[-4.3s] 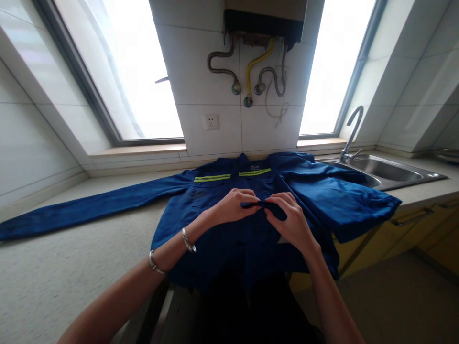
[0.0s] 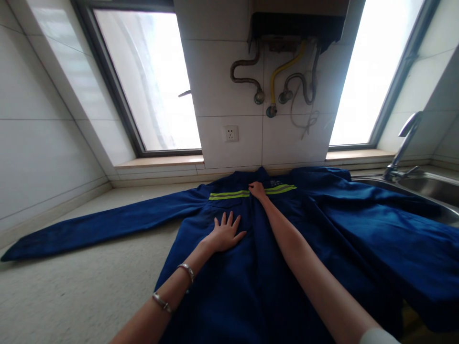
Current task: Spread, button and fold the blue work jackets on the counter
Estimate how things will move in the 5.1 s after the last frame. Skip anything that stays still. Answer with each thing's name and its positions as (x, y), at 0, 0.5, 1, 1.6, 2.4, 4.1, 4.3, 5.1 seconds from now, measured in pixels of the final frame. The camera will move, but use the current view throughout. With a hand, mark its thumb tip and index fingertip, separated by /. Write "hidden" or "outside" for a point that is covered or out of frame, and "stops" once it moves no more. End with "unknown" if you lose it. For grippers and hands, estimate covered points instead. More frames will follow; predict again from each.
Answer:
blue work jacket with neon stripes: (257, 244) (257, 244) (258, 244) (257, 243) (258, 251) hidden (262, 267) (254, 257)
right hand: (250, 187)/(249, 185) (249, 190)/(248, 187) (248, 189)/(247, 186) (247, 189)/(245, 185) (286, 235)/(279, 237) unknown

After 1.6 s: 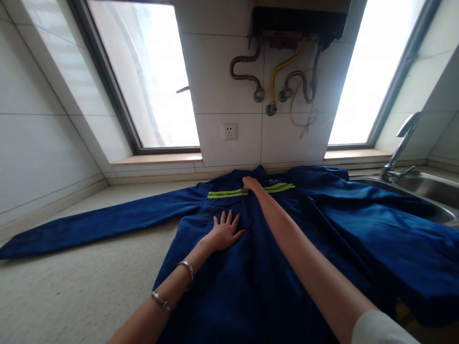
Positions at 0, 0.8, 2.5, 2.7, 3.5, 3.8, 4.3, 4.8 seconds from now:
blue work jacket with neon stripes: (255, 242) (255, 250) hidden (260, 266) (252, 256) (252, 267) (249, 253) (252, 248)
right hand: (245, 187)/(244, 184) (285, 235)/(277, 237) unknown

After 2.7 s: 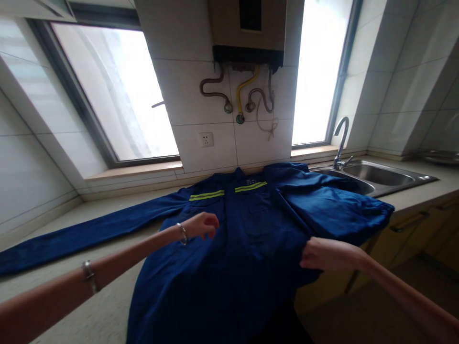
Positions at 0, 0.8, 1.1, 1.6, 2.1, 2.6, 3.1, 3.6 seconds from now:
left hand: (219, 232)/(222, 232) (202, 218)/(201, 211) (203, 231)/(199, 222) (218, 201)/(217, 196) (218, 192)/(215, 190) (218, 186)/(212, 183) (217, 182)/(212, 187) (217, 182)/(215, 176)
right hand: (304, 266)/(312, 273) (234, 225)/(230, 213) (231, 237)/(230, 225) (237, 192)/(238, 187) (241, 185)/(247, 187) (242, 177)/(241, 177) (241, 176)/(241, 174) (231, 180)/(233, 177)

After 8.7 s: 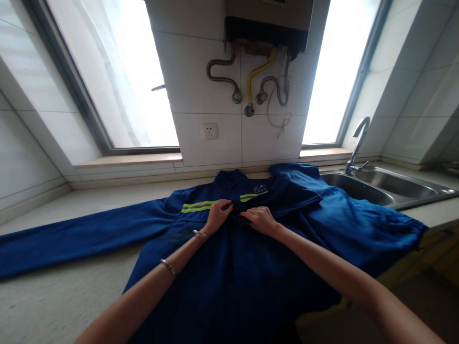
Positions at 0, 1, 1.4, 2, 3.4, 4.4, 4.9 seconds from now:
left hand: (233, 206)/(234, 204) (239, 211)/(242, 210) (236, 211)/(241, 210) (235, 213)/(242, 211) (241, 220)/(243, 218) (239, 211)/(241, 207) (239, 211)/(241, 210)

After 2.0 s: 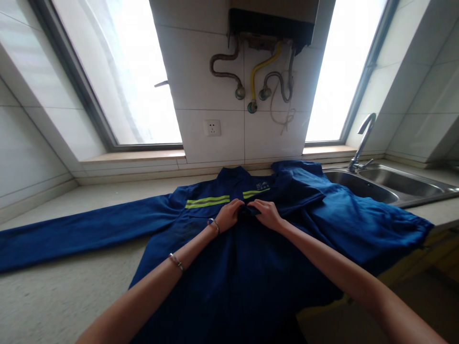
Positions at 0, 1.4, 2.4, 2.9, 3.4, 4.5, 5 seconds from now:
left hand: (238, 209)/(246, 207) (245, 216)/(247, 214) (242, 207)/(245, 203) (243, 207)/(245, 206) (243, 209)/(245, 205) (182, 181)/(184, 184) unknown

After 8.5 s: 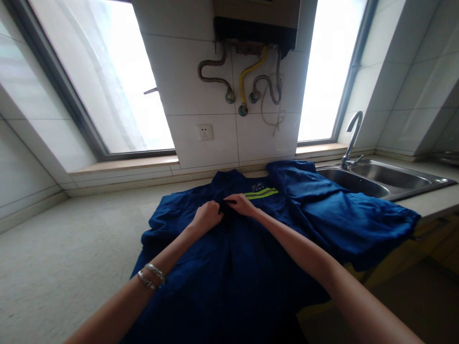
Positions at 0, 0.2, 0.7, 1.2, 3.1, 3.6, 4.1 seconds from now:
right hand: (228, 204)/(221, 202) (229, 203)/(221, 201) (227, 205)/(220, 202) (227, 206)/(220, 202) (239, 191)/(238, 188) (232, 202)/(231, 198) (231, 203)/(231, 195)

